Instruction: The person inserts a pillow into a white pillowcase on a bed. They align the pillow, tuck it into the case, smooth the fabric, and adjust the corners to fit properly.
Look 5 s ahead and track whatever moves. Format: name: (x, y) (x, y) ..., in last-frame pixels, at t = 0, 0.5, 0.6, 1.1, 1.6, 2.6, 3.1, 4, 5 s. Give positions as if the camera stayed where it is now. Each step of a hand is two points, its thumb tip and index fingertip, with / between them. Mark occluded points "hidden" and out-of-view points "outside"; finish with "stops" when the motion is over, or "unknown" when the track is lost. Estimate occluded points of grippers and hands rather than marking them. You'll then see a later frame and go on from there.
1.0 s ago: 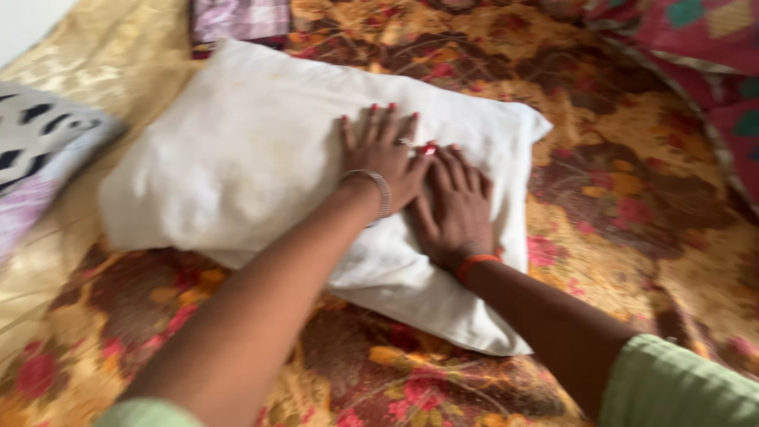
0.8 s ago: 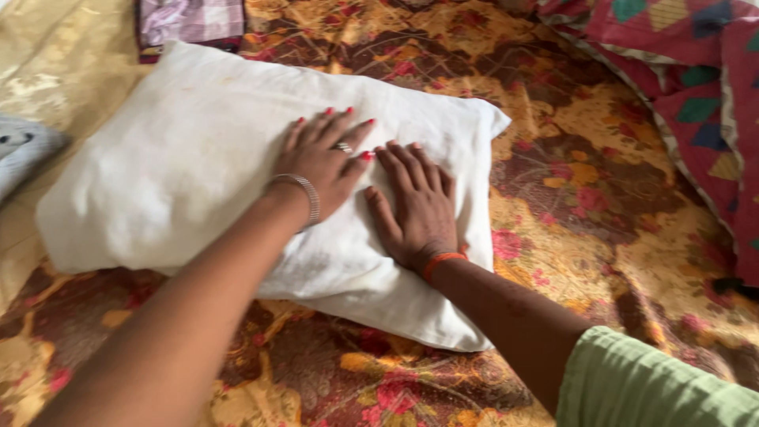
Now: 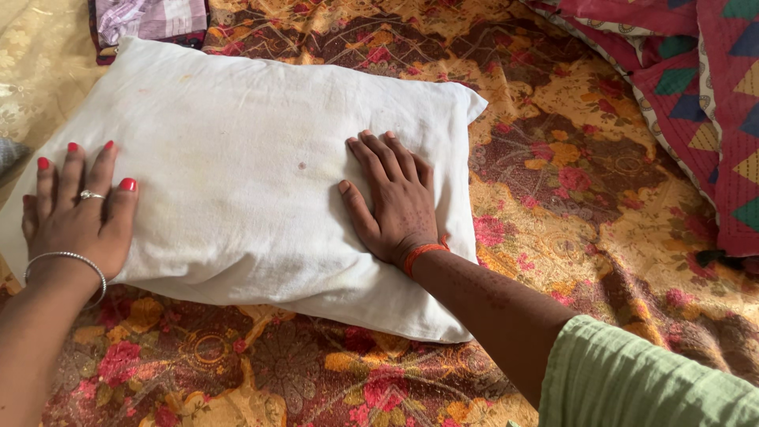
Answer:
white pillow: (255, 184) (253, 187) (251, 188) (250, 185) (256, 182) (255, 196) (278, 180) outside outside
left hand: (128, 187)/(104, 145) (261, 152)/(198, 117) (302, 158)/(251, 112) (421, 143)/(431, 124) (306, 88)/(303, 71) (60, 196)/(77, 230) (110, 156)/(140, 161) outside outside
right hand: (347, 187)/(356, 137) (347, 186)/(355, 138) (346, 187)/(354, 139) (351, 188)/(360, 156) (351, 186)/(358, 139) (392, 188)/(413, 213) (396, 133)/(422, 115) outside outside

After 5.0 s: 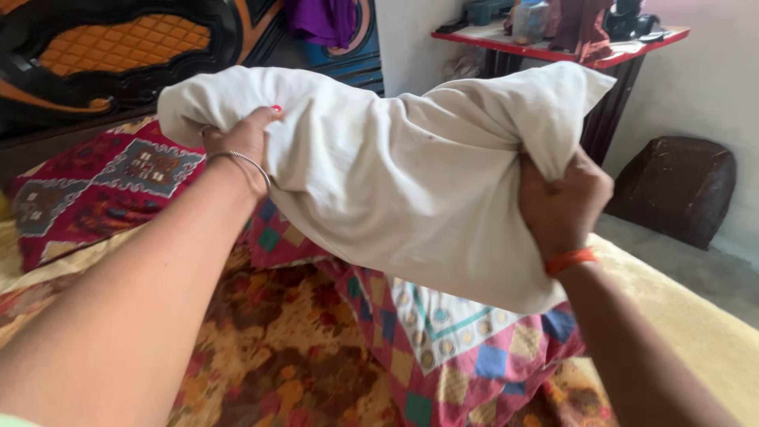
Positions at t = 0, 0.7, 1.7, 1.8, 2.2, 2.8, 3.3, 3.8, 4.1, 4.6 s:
white pillow: (397, 178) (383, 204) (380, 283) (380, 283) (380, 283) hidden hidden hidden hidden hidden
left hand: (276, 111)/(227, 118) (375, 211)/(343, 195) outside outside outside unknown
right hand: (528, 149)/(540, 133) (476, 207)/(508, 220) (280, 301)/(267, 238) (233, 326)/(205, 262) outside outside unknown

